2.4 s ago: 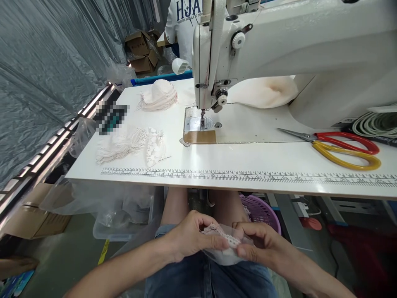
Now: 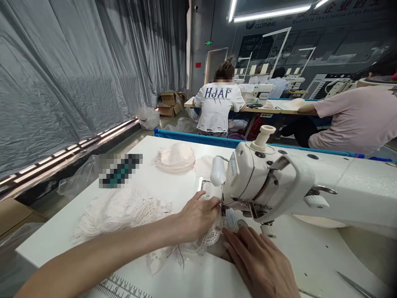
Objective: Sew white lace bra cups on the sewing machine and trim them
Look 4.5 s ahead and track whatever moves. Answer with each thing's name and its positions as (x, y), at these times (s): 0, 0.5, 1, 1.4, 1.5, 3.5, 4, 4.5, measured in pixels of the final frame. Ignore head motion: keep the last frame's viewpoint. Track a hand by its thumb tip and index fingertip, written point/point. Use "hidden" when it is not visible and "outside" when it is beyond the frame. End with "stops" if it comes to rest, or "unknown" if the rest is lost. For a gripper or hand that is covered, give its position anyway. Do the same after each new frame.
white lace bra cup: (203, 237) (205, 232) (211, 210) (205, 216) (203, 217) (179, 279) outside hidden
left hand: (209, 215)/(216, 216) (206, 212)/(212, 216) (213, 233)/(214, 239) unknown
right hand: (234, 241)/(225, 231) (234, 238)/(226, 222) (234, 245)/(227, 230) stops

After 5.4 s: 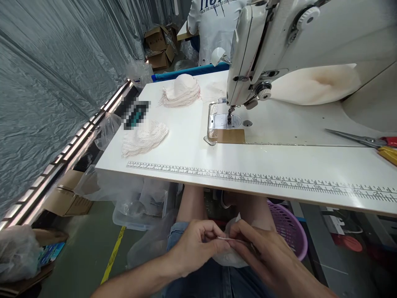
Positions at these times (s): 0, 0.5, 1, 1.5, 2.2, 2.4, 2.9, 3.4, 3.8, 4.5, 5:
white lace bra cup: (231, 247) (231, 242) (225, 240) (229, 242) (219, 242) (217, 247) (224, 247) (222, 248) (229, 248) (230, 240) (232, 243)
left hand: (234, 242)/(227, 244) (229, 241)/(227, 240) (220, 233)/(218, 238) (225, 243)/(223, 242) (210, 239)/(205, 239) (210, 241)/(207, 238) (217, 240)/(212, 239) (229, 246)/(223, 246) (224, 251)/(224, 244) (223, 241)/(221, 231) (230, 241)/(225, 238)
right hand: (234, 240)/(234, 245) (240, 239)/(245, 248) (227, 244)/(229, 238) (229, 233)/(231, 248) (231, 251)/(231, 256) (233, 252)/(233, 260) (234, 255)/(237, 264) (226, 256)/(233, 257) (231, 253)/(241, 259) (230, 240)/(238, 249) (233, 244)/(243, 254)

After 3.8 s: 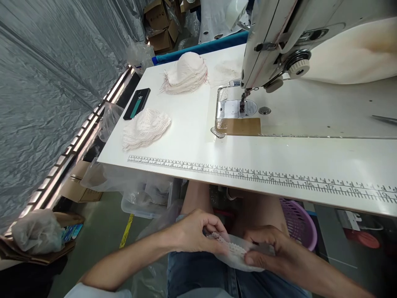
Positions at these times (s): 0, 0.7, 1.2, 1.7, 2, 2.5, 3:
white lace bra cup: (237, 252) (238, 243) (240, 245) (241, 254) (243, 253) (242, 255) (244, 259)
left hand: (232, 256)/(231, 246) (230, 243)/(228, 231) (239, 245)/(232, 238) (244, 254)/(239, 252) (244, 251)/(238, 251) (245, 253)/(240, 253) (256, 262)/(242, 257)
right hand: (240, 258)/(250, 264) (238, 242)/(247, 252) (242, 247)/(253, 257) (237, 250)/(246, 260) (240, 248)/(250, 261) (241, 255)/(251, 266) (243, 258)/(253, 269)

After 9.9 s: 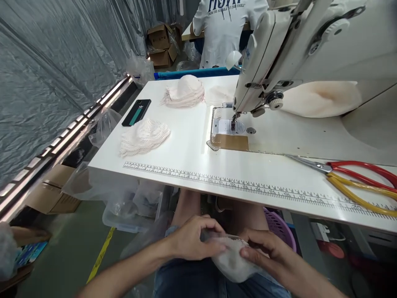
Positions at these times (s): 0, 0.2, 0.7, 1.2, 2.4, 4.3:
white lace bra cup: (233, 257) (235, 257) (235, 262) (241, 269) (237, 269) (179, 82)
left hand: (225, 250)/(227, 240) (227, 241)/(220, 252) (233, 260)/(228, 265) (238, 281)/(232, 272) (231, 275)/(231, 273) (173, 83)/(165, 69)
right hand: (236, 251)/(241, 260) (241, 255)/(249, 269) (235, 265)/(237, 270) (241, 265)/(251, 280) (248, 266)/(249, 274) unknown

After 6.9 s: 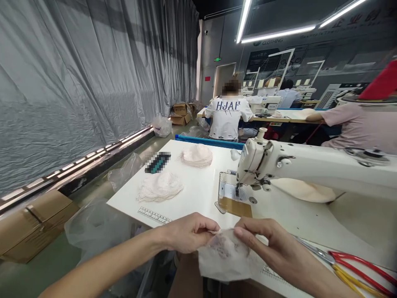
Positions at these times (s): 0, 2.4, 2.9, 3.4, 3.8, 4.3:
white lace bra cup: (227, 255) (239, 224) (236, 221) (237, 203) (240, 197) (242, 197)
left hand: (221, 244)/(224, 248) (243, 209)/(233, 204) (235, 199)/(236, 203) (234, 189)/(229, 194) (247, 220)/(241, 209) (239, 196)/(238, 202)
right hand: (231, 228)/(247, 250) (264, 227)/(253, 221) (247, 213)/(241, 211) (251, 200)/(244, 193) (250, 209)/(247, 213) (254, 205)/(247, 207)

